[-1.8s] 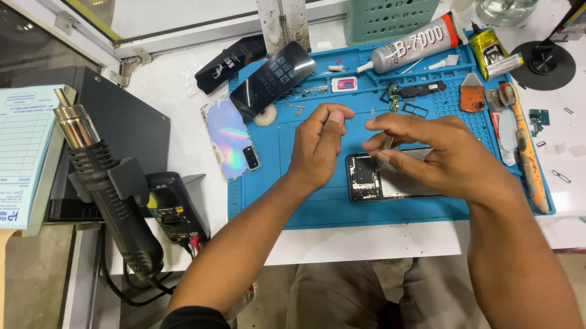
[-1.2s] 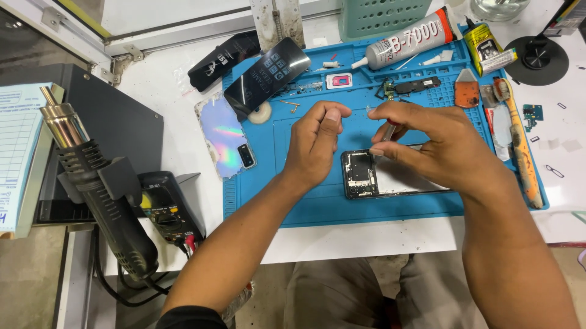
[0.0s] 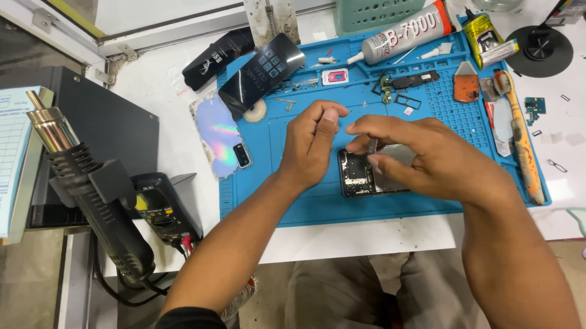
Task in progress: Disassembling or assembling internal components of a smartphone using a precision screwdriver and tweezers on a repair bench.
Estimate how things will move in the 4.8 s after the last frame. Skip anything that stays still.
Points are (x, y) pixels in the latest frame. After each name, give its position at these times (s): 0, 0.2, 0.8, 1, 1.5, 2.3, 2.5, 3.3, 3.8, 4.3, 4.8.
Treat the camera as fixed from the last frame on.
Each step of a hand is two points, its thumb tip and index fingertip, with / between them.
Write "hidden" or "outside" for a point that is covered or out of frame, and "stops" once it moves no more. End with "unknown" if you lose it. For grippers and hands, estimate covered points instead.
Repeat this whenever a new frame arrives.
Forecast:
silver precision screwdriver with red cap: (373, 146) (372, 144) (454, 78) (512, 54) (496, 162) stops
left hand: (331, 112)/(348, 116) (333, 114)/(349, 118) (349, 128)/(353, 126) (356, 130)/(356, 135) (356, 133)/(363, 136) (366, 140)/(367, 144) (392, 168)/(398, 160) (383, 195)/(388, 187) (383, 194)/(385, 187) (400, 193)/(416, 189) (406, 194)/(413, 191)
right hand: (374, 159)/(355, 132) (364, 159)/(356, 133) (454, 60)/(492, 19) (506, 53)/(538, 28) (493, 172)/(497, 147) (494, 173)/(508, 160) (496, 175)/(505, 161) (424, 190)/(413, 171) (424, 197)/(413, 176) outside outside

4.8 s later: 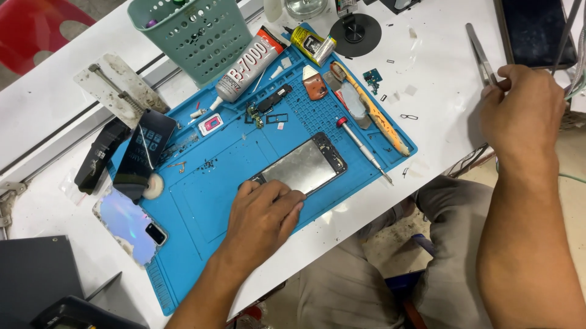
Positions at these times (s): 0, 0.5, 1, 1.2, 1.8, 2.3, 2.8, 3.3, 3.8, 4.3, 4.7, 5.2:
long metal tweezers: (484, 64) (409, 94) (356, 151) (347, 158) (349, 166) (350, 167) (350, 171) (347, 165) (359, 147) (355, 157) (354, 165) (356, 165)
left hand: (300, 202)/(304, 197) (298, 209)/(291, 191) (294, 210)/(290, 195) (294, 210)/(290, 194) (293, 211)/(288, 198) (295, 210)/(293, 198) (294, 210)/(292, 201) (292, 211)/(289, 204) (287, 209)/(287, 201) (289, 213)/(279, 191) (291, 215)/(264, 170) (292, 213)/(267, 170)
right hand: (497, 89)/(504, 71) (381, 149)/(387, 123) (310, 185)/(313, 182) (309, 187)/(314, 198) (309, 192)/(316, 190) (308, 195)/(316, 193) (307, 196)/(316, 195) (319, 181)/(323, 180) (325, 174)/(325, 180) (321, 183)/(324, 183) (323, 188)/(326, 185) (323, 189)/(330, 191)

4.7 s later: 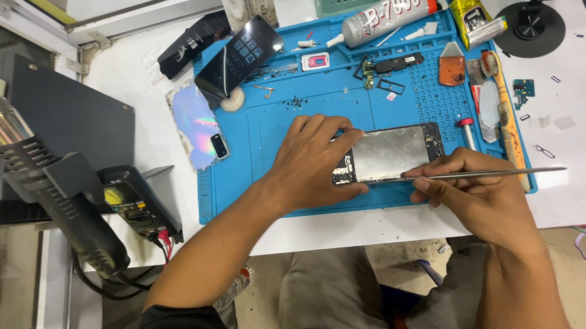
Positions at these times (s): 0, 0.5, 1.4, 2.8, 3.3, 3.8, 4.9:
long metal tweezers: (472, 175) (469, 175) (466, 173) (455, 171) (457, 165) (456, 171) (465, 177)
right hand: (418, 181)/(423, 180) (414, 182)/(420, 187) (412, 179)/(412, 180) (410, 181)/(416, 175) (433, 168)/(420, 159) (433, 177)/(431, 170) (424, 184)/(429, 179)

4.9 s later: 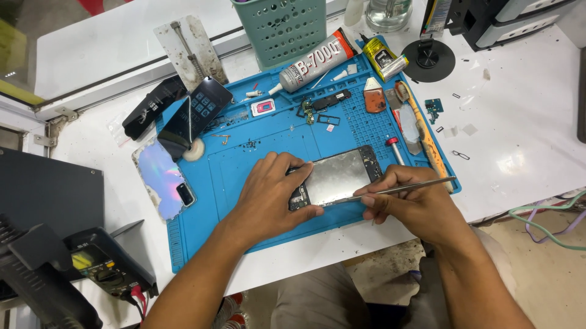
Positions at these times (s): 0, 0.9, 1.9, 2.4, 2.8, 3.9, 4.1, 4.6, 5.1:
long metal tweezers: (396, 190) (393, 191) (374, 221) (372, 227) (372, 219) (384, 213) stops
opened black smartphone chassis: (331, 179) (330, 181) (326, 188) (326, 188) (326, 188) (324, 186) (325, 186) (324, 187) (319, 189)
left hand: (321, 212)/(311, 168) (314, 217)/(317, 177) (304, 219)/(309, 189) (305, 219)/(313, 194) (315, 217)/(317, 212) (314, 214)/(312, 215) (316, 212)/(315, 215) (313, 218)/(309, 223) (305, 200)/(304, 207)
right hand: (364, 201)/(368, 197) (361, 198)/(366, 200) (350, 224)/(354, 222) (347, 228)/(347, 222) (348, 222)/(355, 221) (358, 217)/(363, 213) stops

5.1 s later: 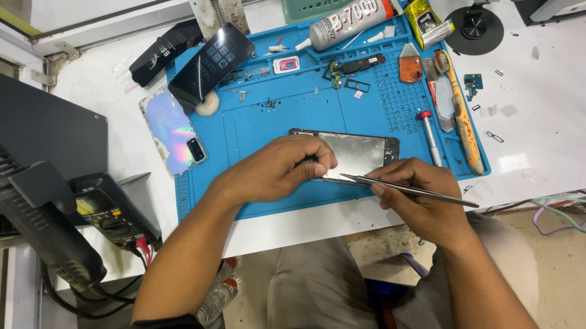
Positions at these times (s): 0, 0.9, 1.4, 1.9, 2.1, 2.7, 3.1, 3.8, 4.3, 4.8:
left hand: (330, 166)/(327, 173) (326, 141)/(330, 137) (313, 130)/(307, 155) (313, 130)/(330, 124) (318, 140)/(321, 132) (314, 133)/(308, 142) (308, 123)/(316, 104) (292, 110)/(295, 95) (349, 265)/(345, 206) (320, 156)/(292, 108)
right hand: (377, 187)/(384, 184) (376, 187)/(381, 184) (374, 186)/(381, 181) (374, 187)/(381, 181) (374, 187)/(381, 181) (375, 187)/(382, 181) (375, 188)/(381, 183) (374, 190)/(380, 186) (375, 187)/(384, 182) (375, 187)/(383, 197)

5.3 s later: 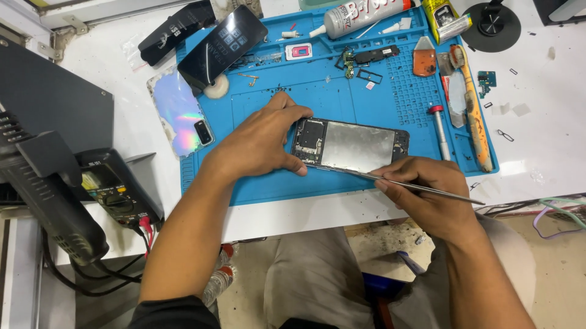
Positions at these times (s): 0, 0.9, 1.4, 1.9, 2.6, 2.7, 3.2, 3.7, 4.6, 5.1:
long metal tweezers: (412, 186) (400, 182) (407, 187) (402, 201) (402, 202) (401, 202) (383, 214) (411, 192) (393, 211) (406, 192)
right hand: (379, 184)/(389, 188) (369, 180)/(380, 183) (369, 179)/(380, 187) (366, 186)/(376, 196) (372, 186)/(383, 192) (373, 185)/(382, 193) (365, 198)/(386, 207) (374, 187)/(384, 189) (366, 191)/(388, 202) (365, 183)/(382, 186)

